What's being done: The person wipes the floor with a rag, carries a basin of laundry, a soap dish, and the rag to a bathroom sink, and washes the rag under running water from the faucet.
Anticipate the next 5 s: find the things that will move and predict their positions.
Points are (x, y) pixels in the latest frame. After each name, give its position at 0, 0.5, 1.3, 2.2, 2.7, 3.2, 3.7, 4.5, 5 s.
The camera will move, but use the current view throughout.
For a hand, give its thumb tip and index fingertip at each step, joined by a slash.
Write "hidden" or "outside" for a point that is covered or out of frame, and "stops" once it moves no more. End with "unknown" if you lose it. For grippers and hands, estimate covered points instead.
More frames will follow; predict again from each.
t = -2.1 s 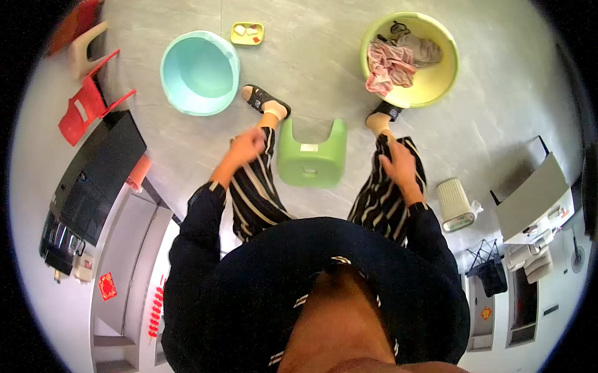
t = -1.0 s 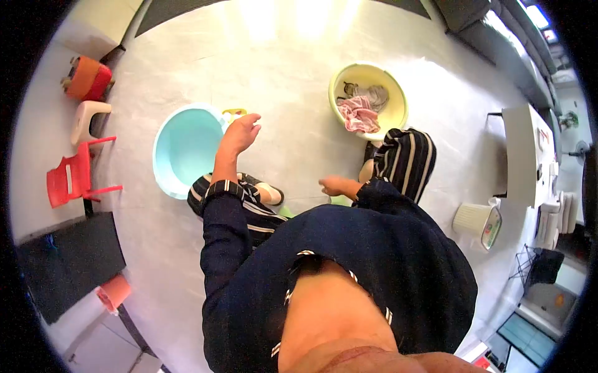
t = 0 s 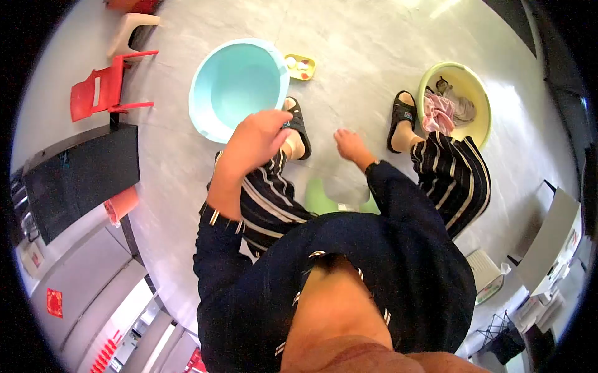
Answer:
left hand: (284, 131)/(288, 118) (288, 145)/(295, 118) (295, 139)/(307, 117) (310, 88)/(319, 69) (311, 43)/(306, 46) (315, 30)/(310, 31) (306, 40)/(306, 46) (302, 107)/(308, 81) (290, 103)/(295, 78)
right hand: (338, 145)/(335, 135) (319, 134)/(310, 125) (332, 120)/(331, 105) (363, 52)/(370, 42) (403, 14)/(416, 16) (314, 28)/(313, 17) (335, 9)/(342, 2) (392, 68)/(381, 67) (343, 78)/(351, 70)

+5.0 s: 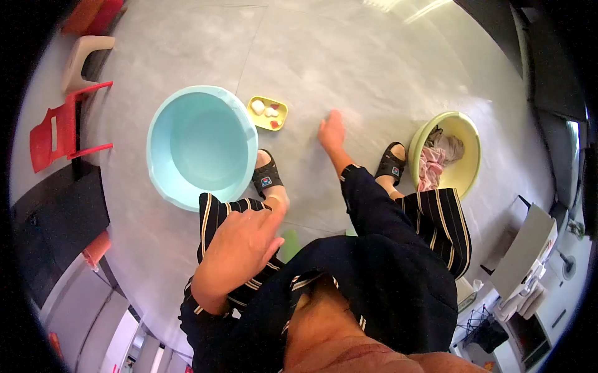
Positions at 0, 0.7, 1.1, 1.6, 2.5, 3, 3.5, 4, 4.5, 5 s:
left hand: (279, 241)/(283, 209) (270, 245)/(275, 210) (280, 238)/(281, 212) (322, 214)/(327, 192) (356, 199)/(355, 192) (357, 207)/(357, 198) (368, 210)/(366, 203) (382, 214)/(379, 206) (373, 213)/(371, 204) (343, 227)/(341, 220)
right hand: (324, 123)/(335, 112) (336, 125)/(342, 115) (383, 128)/(374, 127) (506, 294)/(506, 284) (475, 371)/(485, 366) (460, 322)/(462, 310) (468, 317)/(467, 320) (463, 304)/(462, 304) (457, 312)/(460, 306) (475, 279)/(478, 276)

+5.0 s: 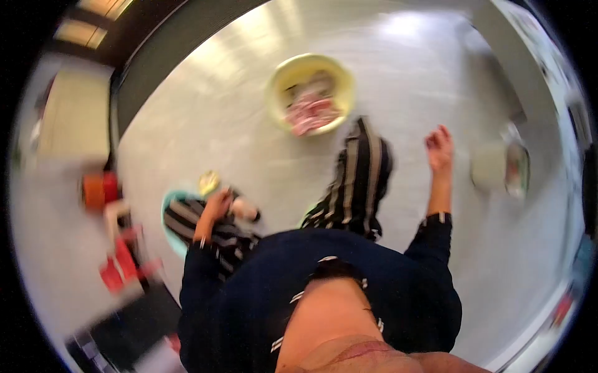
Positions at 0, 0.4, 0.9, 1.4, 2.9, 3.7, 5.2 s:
pink patterned cloth: (311, 114) (311, 114) (311, 114) (311, 114) (311, 114) (309, 110) (273, 137)
left hand: (230, 196)/(229, 194) (200, 212)/(200, 205) (198, 225)/(197, 220) (211, 220)/(210, 214) (235, 146)/(239, 140) (246, 147)/(247, 141) (277, 136)/(282, 122)
right hand: (440, 133)/(442, 128) (384, 82)/(377, 79) (267, 152)/(255, 147) (299, 157)/(296, 140) (302, 163)/(297, 157) (310, 130)/(310, 118) (223, 150)/(219, 113)

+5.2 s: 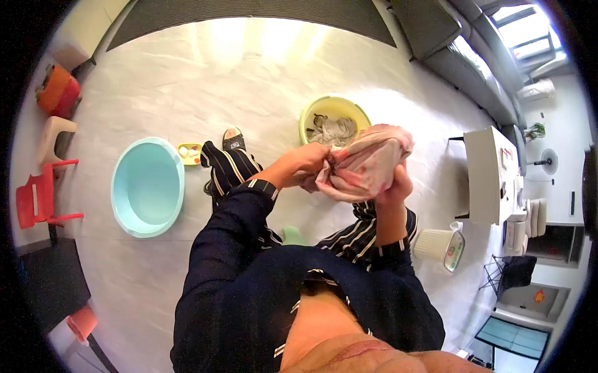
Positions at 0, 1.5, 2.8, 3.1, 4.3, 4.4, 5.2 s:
yellow-green plastic basin: (335, 128) (335, 128) (335, 128) (335, 128) (378, 112) stops
pink patterned cloth: (364, 164) (373, 164) (381, 125) stops
grey-beige rag: (336, 130) (336, 130) (332, 115) (332, 132) (315, 150) (309, 152) (419, 161)
left hand: (333, 159)/(343, 150) (302, 168)/(307, 155) (305, 155)/(307, 148) (321, 146)/(323, 132) (309, 149)/(305, 147) (312, 144)/(306, 142) (325, 114)/(326, 111)
right hand: (404, 168)/(390, 134) (401, 165)/(389, 149) (348, 117)/(346, 115) (349, 132)/(346, 126) (374, 140)/(369, 138) (362, 139)/(356, 136) (433, 159)/(422, 145)

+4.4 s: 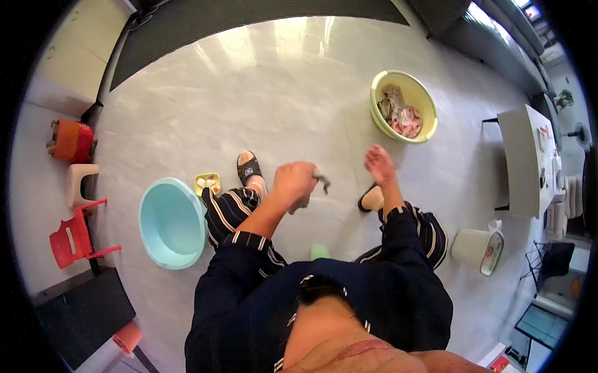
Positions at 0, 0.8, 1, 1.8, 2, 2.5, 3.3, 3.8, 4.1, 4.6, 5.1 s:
grey-beige rag: (312, 187) (446, 182) (396, 168) (290, 217) (285, 218) (342, 178) (305, 208) (266, 215) (285, 190) (332, 210) (389, 169)
left hand: (314, 180)/(308, 177) (316, 152)/(318, 146) (305, 144)/(305, 137) (279, 180)/(286, 159) (272, 189)/(279, 167) (261, 188)/(266, 165) (257, 193)/(260, 172) (241, 200)/(245, 175) (251, 203)/(258, 176) (279, 193)/(287, 170) (284, 190)/(291, 169)
right hand: (380, 151)/(374, 148) (461, 179)/(447, 161) (416, 173)/(407, 162) (286, 230)/(282, 222) (293, 220)/(283, 214) (337, 192)/(339, 186) (299, 211)/(302, 210) (271, 198)/(268, 203) (288, 180)/(291, 182) (343, 216)/(343, 213) (394, 173)/(395, 174)

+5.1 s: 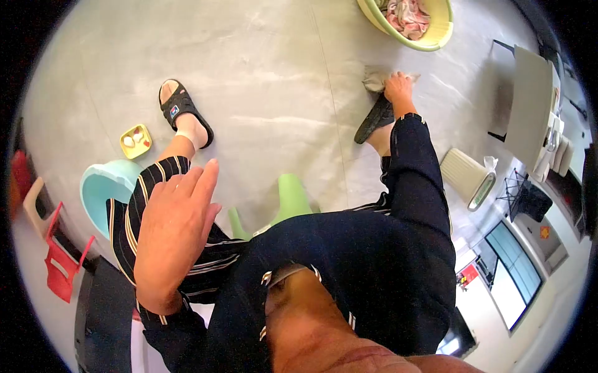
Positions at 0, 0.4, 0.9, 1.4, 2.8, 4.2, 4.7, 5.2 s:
grey-beige rag: (381, 78) (354, 121) (305, 139) (227, 133) (218, 118) (191, 92) (162, 104) hidden
left hand: (212, 208)/(213, 165) (206, 210)/(206, 168) (199, 216)/(193, 185) (167, 226)/(155, 198) (162, 238)/(148, 210) (172, 250)/(159, 224) (167, 247)/(155, 218) (169, 246)/(158, 215)
right hand: (389, 84)/(388, 85) (349, 132)/(352, 135) (310, 129)/(310, 131) (222, 137)/(219, 136) (226, 113)/(222, 108) (196, 75)/(184, 79) (152, 95)/(152, 96) (177, 119)/(181, 124)

